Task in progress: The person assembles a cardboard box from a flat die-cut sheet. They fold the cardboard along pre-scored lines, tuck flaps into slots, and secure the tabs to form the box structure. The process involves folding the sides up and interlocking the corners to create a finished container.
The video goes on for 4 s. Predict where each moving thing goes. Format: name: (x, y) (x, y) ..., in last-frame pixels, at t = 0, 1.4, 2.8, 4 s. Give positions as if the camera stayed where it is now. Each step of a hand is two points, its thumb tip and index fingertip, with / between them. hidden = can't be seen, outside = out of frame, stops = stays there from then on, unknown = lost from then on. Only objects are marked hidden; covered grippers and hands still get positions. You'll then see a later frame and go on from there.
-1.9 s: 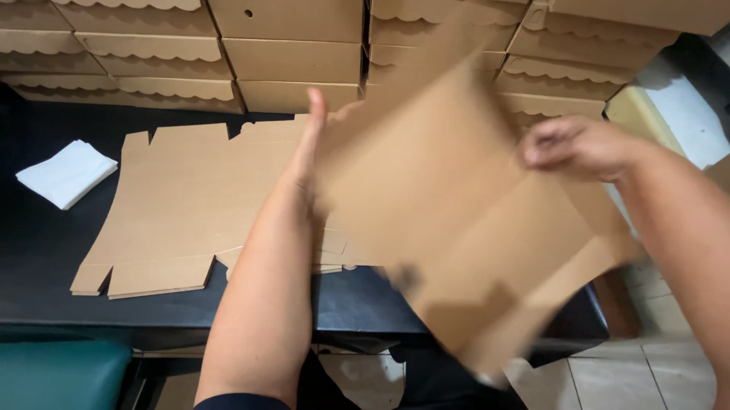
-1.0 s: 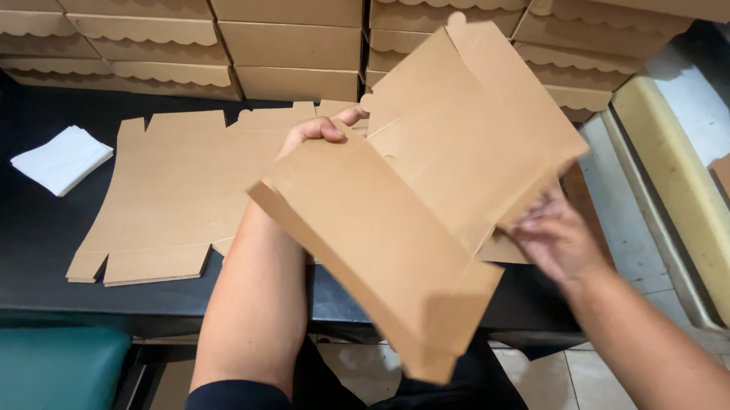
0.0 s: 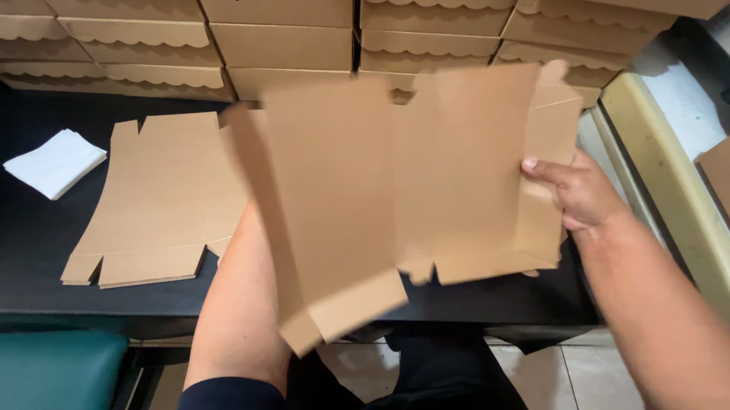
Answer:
brown die-cut cardboard box blank: (411, 188) (422, 186) (416, 203) (415, 199)
left hand: (320, 108)/(371, 118) (332, 138)/(319, 99) (442, 222)/(468, 145) (471, 221)/(461, 166)
right hand: (525, 167)/(512, 143) (486, 188)/(480, 135) (477, 204)/(477, 161) (533, 197)/(508, 176)

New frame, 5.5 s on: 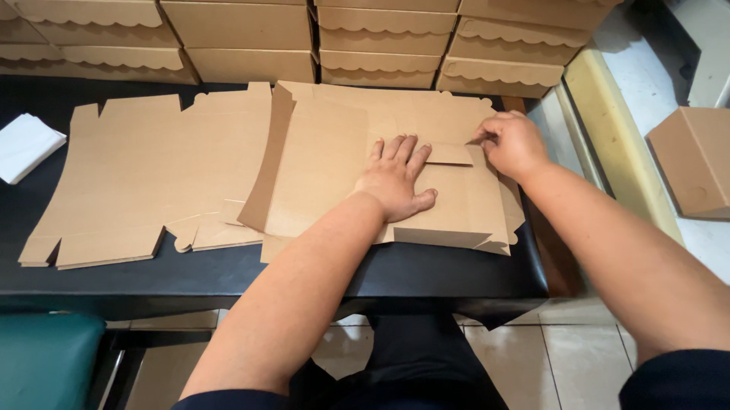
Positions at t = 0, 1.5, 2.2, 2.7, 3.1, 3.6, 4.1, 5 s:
brown die-cut cardboard box blank: (382, 180) (378, 173) (372, 173) (375, 179) (369, 180) (368, 174) (380, 180) (384, 185)
left hand: (433, 195)/(426, 145) (395, 182)/(358, 135) (392, 182)/(354, 135) (382, 190)/(340, 140) (338, 206)/(285, 144) (339, 210)/(283, 149) (317, 172)/(284, 141) (272, 124)/(276, 122)
right hand: (486, 144)/(478, 137) (393, 132)/(387, 112) (392, 133)/(381, 123) (391, 162)/(376, 143) (342, 149)/(345, 110) (329, 143)/(325, 99) (321, 165)/(317, 136) (320, 169)/(314, 134)

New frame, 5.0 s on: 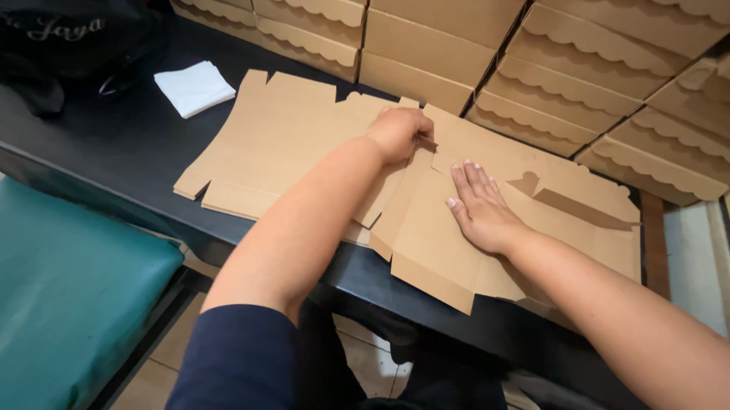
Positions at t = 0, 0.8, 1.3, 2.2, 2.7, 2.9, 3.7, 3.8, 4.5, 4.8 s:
brown die-cut cardboard box blank: (508, 239) (507, 239) (518, 236) (518, 229) (521, 226) (513, 228) (546, 174) (554, 160) (524, 104) (506, 96)
left hand: (423, 142)/(428, 141) (402, 173)/(397, 141) (446, 310)/(457, 266) (446, 251)/(439, 233) (438, 208)/(415, 181) (404, 191)/(391, 171) (415, 141)/(421, 114) (415, 125)/(420, 100) (611, 122)/(613, 124) (594, 130)/(590, 133)
right hand: (452, 200)/(457, 165) (604, 223)/(589, 193) (616, 347)/(623, 326) (649, 316)/(646, 288) (686, 304)/(680, 277) (670, 285)/(644, 268) (675, 256)/(679, 218) (676, 239)/(690, 201) (638, 199)/(665, 159) (688, 178)/(709, 181)

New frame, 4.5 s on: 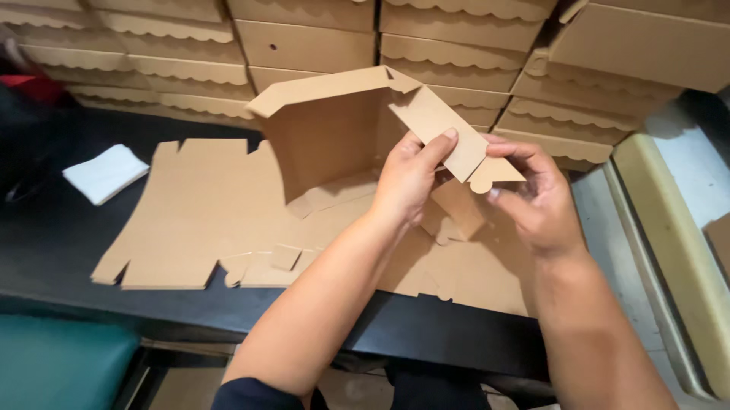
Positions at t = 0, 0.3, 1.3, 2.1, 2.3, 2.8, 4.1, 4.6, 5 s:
brown die-cut cardboard box blank: (382, 131) (368, 127) (383, 169) (359, 169) (357, 167) (389, 155) (389, 141) (384, 145) (380, 151)
left hand: (449, 132)/(456, 131) (439, 142)/(443, 143) (474, 172)/(475, 158) (464, 165)/(469, 159) (462, 168)/(469, 166) (465, 189)/(471, 187) (462, 176)/(468, 172) (466, 176)/(477, 178) (469, 186)/(485, 185)
right hand: (492, 193)/(495, 156) (527, 163)/(544, 161) (503, 173)/(507, 169) (498, 175)/(497, 170) (495, 184)/(490, 174) (489, 188)/(495, 163) (491, 180)/(502, 152) (485, 186)/(506, 153) (492, 202)/(506, 152)

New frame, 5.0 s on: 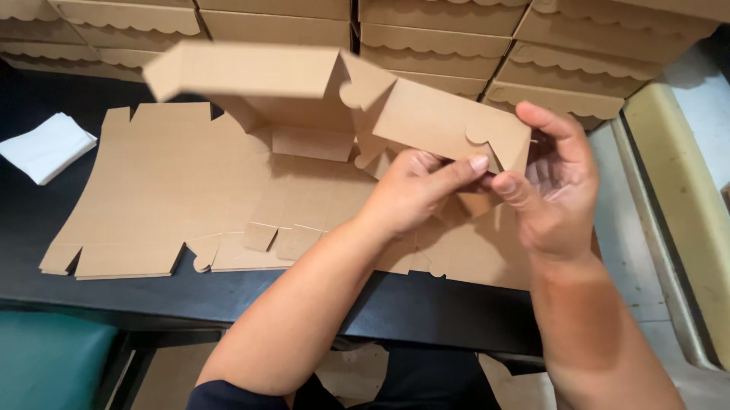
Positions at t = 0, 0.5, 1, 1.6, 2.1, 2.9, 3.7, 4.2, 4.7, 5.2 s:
brown die-cut cardboard box blank: (363, 112) (365, 100) (382, 101) (365, 68) (363, 63) (363, 81) (366, 64) (366, 61) (394, 51) (410, 71)
left hand: (472, 156)/(492, 153) (475, 155)/(483, 156) (487, 171)/(491, 160) (442, 118)/(443, 133) (436, 113)/(449, 122) (449, 129)/(443, 119) (432, 129)/(441, 96) (431, 115)/(437, 89) (433, 118)/(448, 121) (463, 146)/(457, 121)
right hand: (503, 180)/(522, 113) (485, 176)/(508, 125) (502, 158)/(519, 139) (472, 105)/(487, 93) (483, 98)/(496, 96) (510, 110)/(497, 102) (500, 120)/(483, 87) (457, 171)/(468, 111) (459, 148)/(470, 111) (473, 131)/(486, 124)

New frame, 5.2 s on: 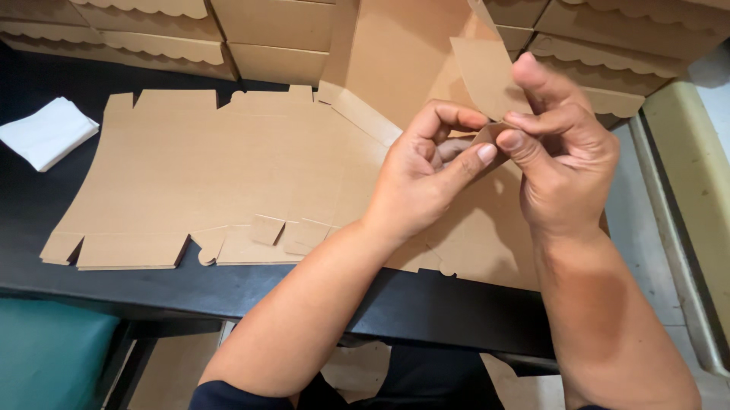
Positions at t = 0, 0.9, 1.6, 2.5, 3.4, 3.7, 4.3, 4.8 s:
brown die-cut cardboard box blank: (433, 68) (412, 70) (415, 90) (399, 104) (412, 104) (419, 104) (415, 113) (412, 106)
left hand: (486, 149)/(480, 122) (439, 107)/(417, 48) (475, 153)/(479, 132) (445, 129)/(451, 128) (463, 128)/(460, 105) (471, 138)/(461, 114) (474, 145)/(467, 128) (474, 139)/(467, 119)
right hand: (499, 135)/(513, 127) (500, 199)/(496, 143) (501, 123)/(495, 129) (484, 137)/(494, 114) (487, 128)/(498, 109) (496, 122)/(509, 107) (504, 121)/(517, 109) (496, 123)/(508, 113)

